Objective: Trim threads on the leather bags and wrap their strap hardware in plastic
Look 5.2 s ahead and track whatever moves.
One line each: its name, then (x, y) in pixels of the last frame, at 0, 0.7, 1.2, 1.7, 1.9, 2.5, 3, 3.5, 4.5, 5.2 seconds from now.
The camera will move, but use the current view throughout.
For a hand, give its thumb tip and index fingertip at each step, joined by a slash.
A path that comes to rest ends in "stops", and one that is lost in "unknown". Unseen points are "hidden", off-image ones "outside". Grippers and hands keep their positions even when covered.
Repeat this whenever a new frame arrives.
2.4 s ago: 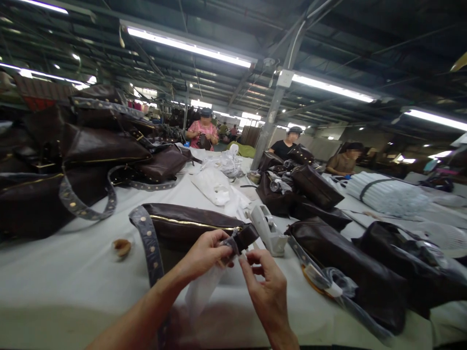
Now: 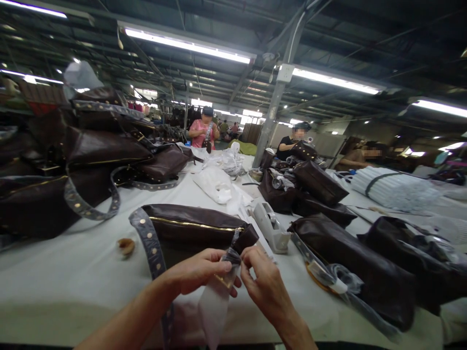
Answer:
dark brown leather bag with studded strap: (193, 234) (194, 235) (189, 235) (188, 234) (187, 233) (178, 227) (174, 229) (174, 225) (160, 224) (168, 225)
clear plastic sleeve: (217, 299) (207, 297) (210, 292) (217, 281) (219, 274) (203, 255) (176, 249) (173, 207) (139, 183) (151, 190)
left hand: (236, 267)/(241, 273) (233, 258)/(230, 267) (232, 270)/(231, 267) (242, 254)/(240, 259) (245, 251)/(240, 258) (220, 245)/(218, 250) (206, 223)/(200, 243) (212, 193)/(195, 201) (180, 180)/(170, 181) (168, 198)/(184, 178)
right hand: (245, 262)/(243, 269) (238, 252)/(238, 251) (241, 241)/(235, 245) (250, 234)/(247, 242) (254, 232)/(251, 234) (236, 240)/(232, 221) (220, 225)/(209, 211) (210, 201)/(204, 188) (187, 192)/(176, 183) (197, 193)/(192, 178)

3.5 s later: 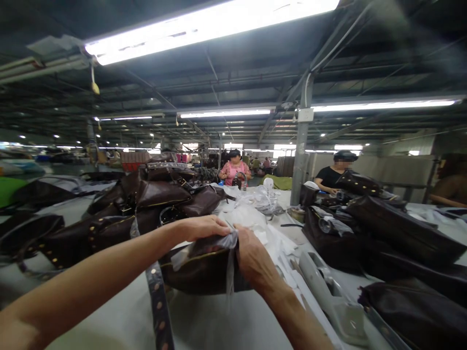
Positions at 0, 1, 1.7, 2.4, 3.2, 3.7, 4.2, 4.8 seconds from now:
dark brown leather bag with studded strap: (204, 265) (194, 263) (200, 265) (207, 262) (203, 259) (204, 258) (217, 261) (215, 264)
clear plastic sleeve: (204, 247) (181, 223) (189, 229) (195, 239) (243, 219) (250, 215) (262, 218) (305, 242)
left hand: (237, 235)/(223, 242) (211, 222)/(203, 222) (201, 237)/(215, 219) (220, 223)/(221, 227) (239, 216)/(240, 222) (251, 210)/(250, 214) (256, 215)/(260, 214) (266, 241)/(271, 246)
right hand: (239, 243)/(233, 229) (217, 233)/(208, 224) (226, 234)/(221, 219) (236, 238)/(232, 224) (250, 233)/(248, 230) (246, 221)/(249, 228) (257, 226)/(262, 230) (269, 239)/(274, 243)

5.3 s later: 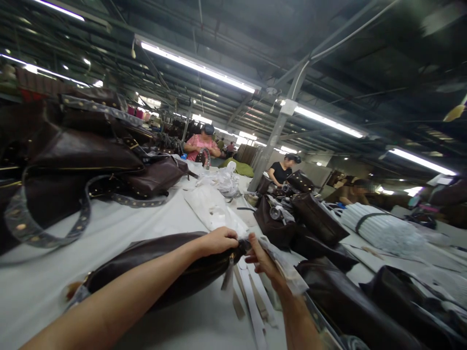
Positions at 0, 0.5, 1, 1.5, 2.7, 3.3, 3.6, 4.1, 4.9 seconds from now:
dark brown leather bag with studded strap: (168, 268) (166, 270) (163, 271) (164, 269) (174, 255) (163, 258) (164, 268) (158, 267) (160, 269)
clear plastic sleeve: (279, 261) (254, 247) (246, 249) (246, 244) (243, 243) (239, 245) (244, 251) (240, 246) (246, 263)
left hand: (235, 246)/(236, 251) (238, 253)/(240, 256) (240, 255)/(240, 258) (241, 256)/(239, 259) (240, 253)/(237, 257) (238, 252)/(235, 254) (236, 267)/(241, 260) (235, 259)/(241, 256) (239, 260)/(237, 262)
right hand: (251, 234)/(245, 247) (245, 230)/(245, 247) (248, 252)/(244, 255) (246, 249)/(245, 258) (249, 254)/(246, 253) (246, 254)/(243, 255) (249, 255)/(247, 261) (243, 253)/(240, 259) (262, 265)/(242, 263)

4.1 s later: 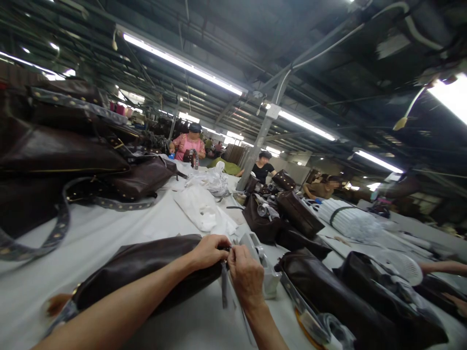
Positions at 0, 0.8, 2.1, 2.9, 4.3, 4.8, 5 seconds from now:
dark brown leather bag with studded strap: (152, 270) (154, 272) (147, 263) (152, 262) (147, 264) (146, 265) (142, 267)
clear plastic sleeve: (232, 243) (238, 259) (258, 228) (230, 239) (224, 240) (229, 249) (246, 284)
left hand: (228, 256)/(233, 252) (232, 257)/(230, 259) (221, 249)/(225, 242) (219, 247)/(217, 247) (219, 246)/(222, 245) (218, 254)/(222, 254) (214, 259)/(220, 261)
right hand: (235, 250)/(233, 256) (253, 260)/(234, 259) (231, 232)/(228, 247) (228, 246)/(227, 247) (220, 252)/(217, 252) (238, 242)/(233, 241) (229, 276)/(230, 268)

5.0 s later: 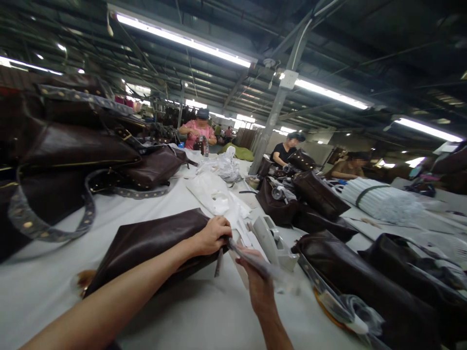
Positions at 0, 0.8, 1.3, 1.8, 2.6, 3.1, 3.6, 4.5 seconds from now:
dark brown leather bag with studded strap: (157, 249) (179, 292) (168, 297) (168, 304) (197, 240) (201, 240) (196, 242) (197, 245)
clear plastic sleeve: (259, 264) outside outside outside (213, 318) (222, 323) (227, 325) (233, 308)
left hand: (226, 241)/(232, 243) (231, 322)/(215, 338) (215, 347)/outside outside (242, 277)/(242, 285) (245, 280)/(243, 288) (245, 279)/(243, 285) (228, 336)/(225, 338)
right hand: (241, 257)/(241, 249) outside outside (217, 302)/(229, 266) (264, 293)/(259, 275) unknown

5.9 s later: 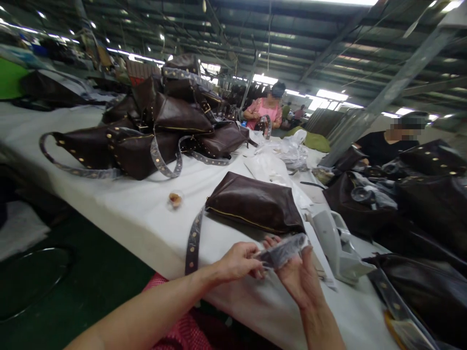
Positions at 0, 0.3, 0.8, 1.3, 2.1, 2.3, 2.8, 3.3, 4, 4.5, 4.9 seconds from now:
dark brown leather bag with studded strap: (255, 204) (257, 205) (254, 198) (252, 185) (243, 183) (248, 185) (249, 185) (253, 185) (253, 184) (251, 181) (248, 183)
clear plastic sleeve: (281, 254) (278, 250) (278, 226) (280, 222) (291, 232) (291, 232) (291, 232) hidden hidden hidden hidden
left hand: (263, 272)/(264, 265) (259, 263)/(259, 258) (203, 266)/(200, 271) (214, 218)/(213, 222) (220, 196)/(228, 195) (278, 269)/(288, 256) (238, 234)/(232, 230) (301, 266)/(296, 262) (314, 257)/(299, 256) (295, 252)/(289, 256) (290, 242)/(281, 242)
right hand: (301, 242)/(279, 238) (270, 251)/(266, 252) (268, 218)/(274, 226) (269, 226)/(277, 233) (298, 297)/(300, 299) (281, 275)/(282, 274) (326, 269)/(310, 248) (329, 251)/(327, 231) (325, 246)/(314, 242) (286, 241)/(279, 243) (300, 264)/(297, 261)

